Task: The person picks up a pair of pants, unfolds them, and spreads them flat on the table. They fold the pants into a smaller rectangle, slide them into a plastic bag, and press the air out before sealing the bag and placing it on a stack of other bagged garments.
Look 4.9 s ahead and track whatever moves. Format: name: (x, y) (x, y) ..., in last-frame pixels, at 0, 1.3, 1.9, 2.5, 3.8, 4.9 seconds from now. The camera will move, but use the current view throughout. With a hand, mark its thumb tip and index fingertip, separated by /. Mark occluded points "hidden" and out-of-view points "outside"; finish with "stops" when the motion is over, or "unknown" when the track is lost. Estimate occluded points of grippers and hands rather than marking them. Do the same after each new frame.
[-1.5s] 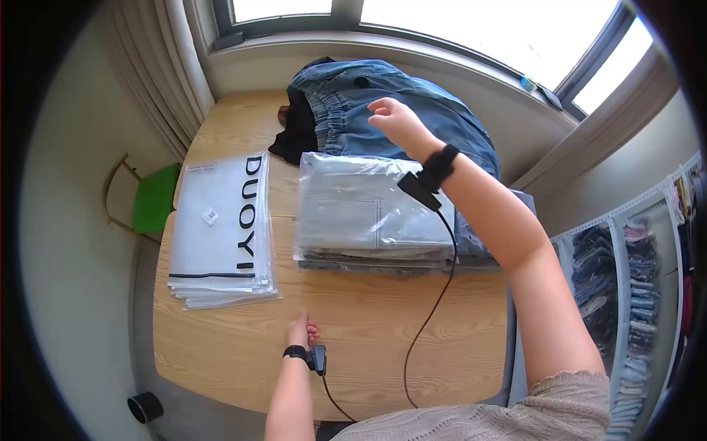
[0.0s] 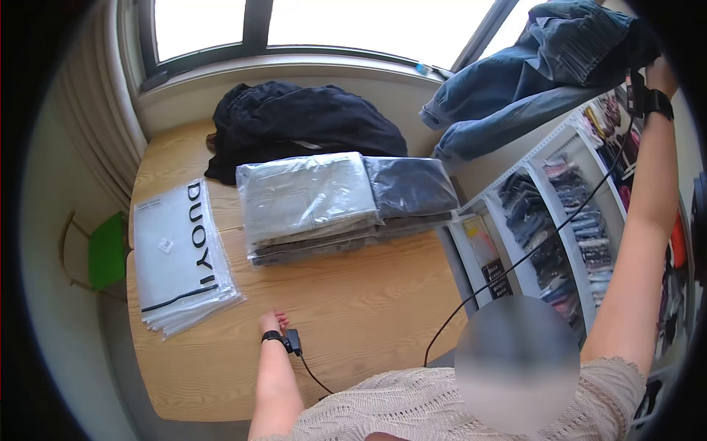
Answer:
blue denim pants: (541, 75) (432, 362) (452, 383) (438, 431) (538, 395) (567, 411)
left hand: (268, 304)/(281, 312) (375, 338)/(386, 347) (414, 373)/(416, 363) (471, 435)/(480, 427) (550, 353)/(551, 350) (509, 375)/(496, 378)

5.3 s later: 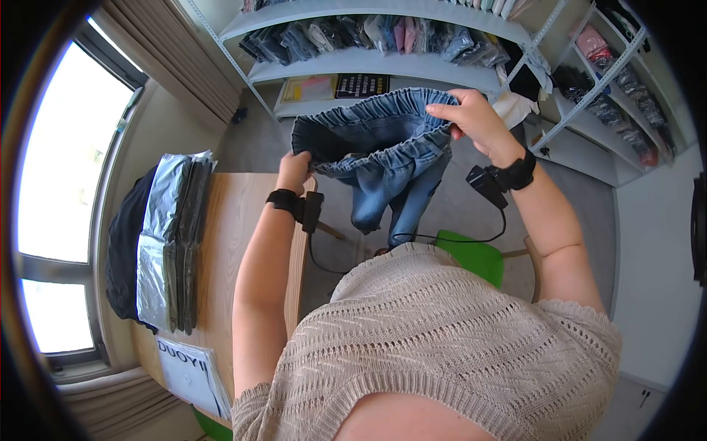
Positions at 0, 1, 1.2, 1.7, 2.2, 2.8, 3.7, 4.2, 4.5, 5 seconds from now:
blue denim pants: (392, 157) (362, 144) (365, 151) (365, 177) (357, 163) (360, 158) (367, 173) (354, 192) (355, 184) (299, 196)
left hand: (311, 153)/(311, 155) (244, 127)/(258, 125) (254, 169)/(255, 120) (253, 176)/(257, 143) (250, 175)/(243, 164) (278, 146)/(277, 146) (348, 126)/(359, 131) (333, 173)/(322, 134) (321, 159)/(314, 144) (264, 178)/(261, 151)
right hand: (428, 106)/(433, 114) (474, 70)/(466, 72) (477, 78)/(469, 53) (469, 102)/(455, 84) (466, 114)/(468, 103) (444, 88)/(436, 77) (356, 131)/(362, 119) (348, 156)/(344, 139) (373, 165)/(362, 132) (371, 214)/(359, 202)

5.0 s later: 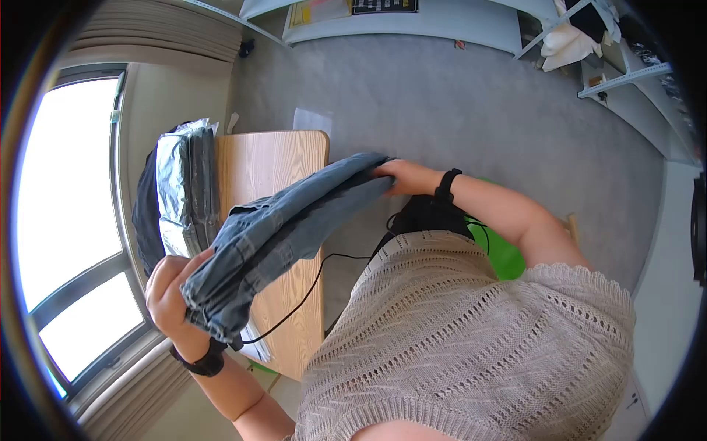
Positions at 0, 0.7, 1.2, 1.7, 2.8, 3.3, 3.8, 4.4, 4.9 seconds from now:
blue denim pants: (282, 226) (286, 290) (266, 339) (267, 325) (266, 295) (267, 289) (257, 296) (273, 292) (273, 297)
left hand: (218, 280)/(200, 250) (202, 389)/(176, 372) outside/(212, 439) (263, 390)/(264, 387) (310, 331)/(294, 334) (313, 339)/(297, 345) (298, 342)/(285, 340) (313, 365)/(321, 357) (307, 364)/(309, 357)
right hand: (386, 196)/(372, 180) (373, 178)/(359, 171) (352, 166)/(350, 162) (239, 229)/(235, 227) (243, 187)/(248, 188) (254, 168)/(267, 157) (222, 175)/(224, 169) (274, 249)/(263, 256) (280, 245)/(266, 254)

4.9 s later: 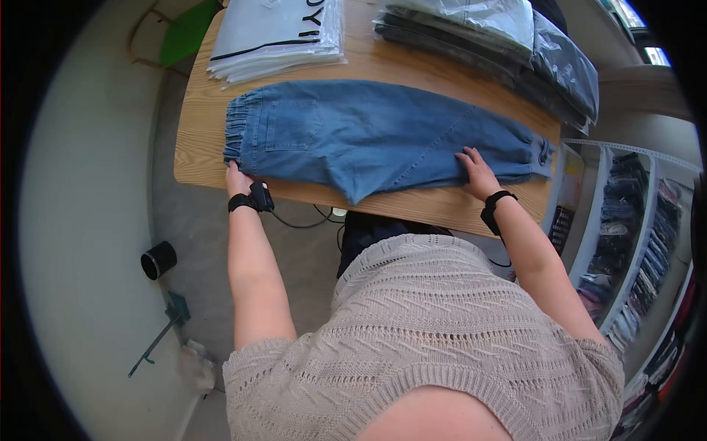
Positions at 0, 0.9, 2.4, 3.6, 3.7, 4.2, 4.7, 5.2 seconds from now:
blue denim pants: (381, 132) (391, 136) (390, 130) (412, 133) (410, 133) (403, 134) (409, 134) (414, 124)
left hand: (229, 159)/(241, 158) (353, 199)/(363, 181) (301, 168)/(301, 166) (365, 168)/(368, 142) unknown
right hand: (468, 183)/(458, 155) (452, 175)/(448, 157) (399, 169)/(402, 168) (484, 171)/(491, 172) (509, 171)/(515, 174) (526, 154)/(520, 156) (539, 156)/(532, 156) (475, 151)/(489, 121)

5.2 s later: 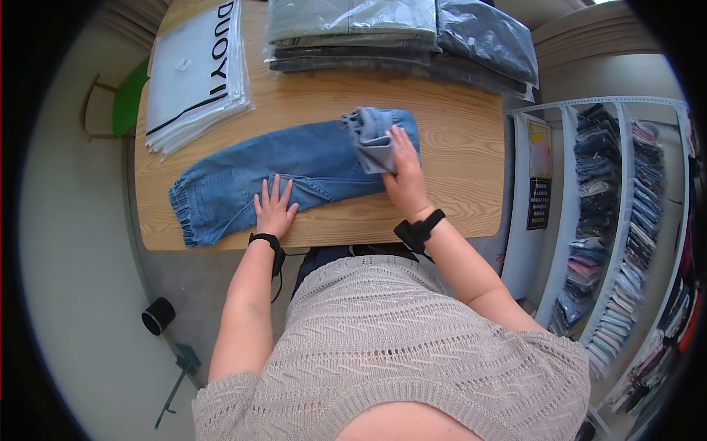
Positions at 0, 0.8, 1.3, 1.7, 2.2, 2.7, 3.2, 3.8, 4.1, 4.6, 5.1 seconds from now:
blue denim pants: (309, 163) (288, 167) (326, 165) (342, 166) (344, 165) (344, 163) (340, 164) (339, 166) (343, 166) (348, 168) (361, 164)
right hand: (384, 167)/(387, 133) (351, 179)/(339, 160) (464, 145)/(461, 132) (482, 173)/(476, 167) (490, 172)/(509, 170) (407, 168)/(419, 144) (467, 172)/(470, 182) (455, 181)/(462, 192) (475, 165)/(473, 173) (476, 174)/(473, 168) (457, 179)/(463, 162)

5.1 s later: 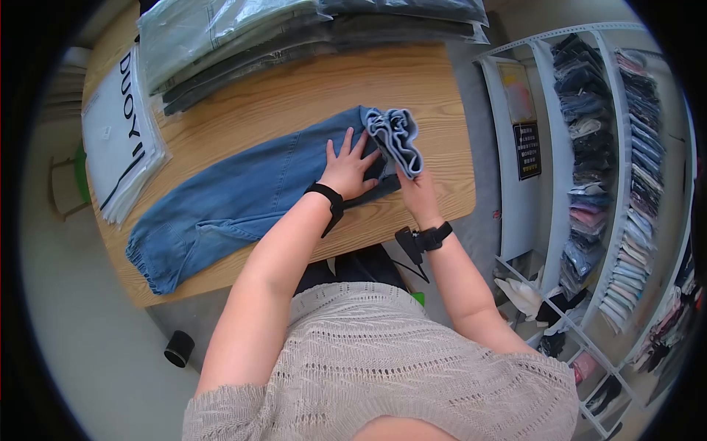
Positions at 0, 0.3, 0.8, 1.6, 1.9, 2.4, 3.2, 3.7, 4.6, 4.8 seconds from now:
blue denim pants: (276, 185) (247, 195) (237, 202) (226, 207) (226, 212) (192, 236) (177, 241) stops
left hand: (373, 179)/(377, 148) (323, 190)/(322, 167) (270, 176)/(279, 169) (283, 202)/(273, 173) (284, 201)/(273, 173) (263, 229)/(257, 205) (189, 271)/(195, 253) (201, 263)/(203, 256) (190, 249)/(186, 245) (151, 278)/(141, 282)
right hand: (395, 169)/(399, 145) (341, 184)/(336, 152) (298, 204)/(284, 177) (333, 186)/(349, 158) (321, 199)/(326, 174) (244, 252)/(238, 199) (209, 247)/(194, 230) (211, 254)/(194, 238) (183, 240)/(171, 221) (202, 257)/(185, 238)

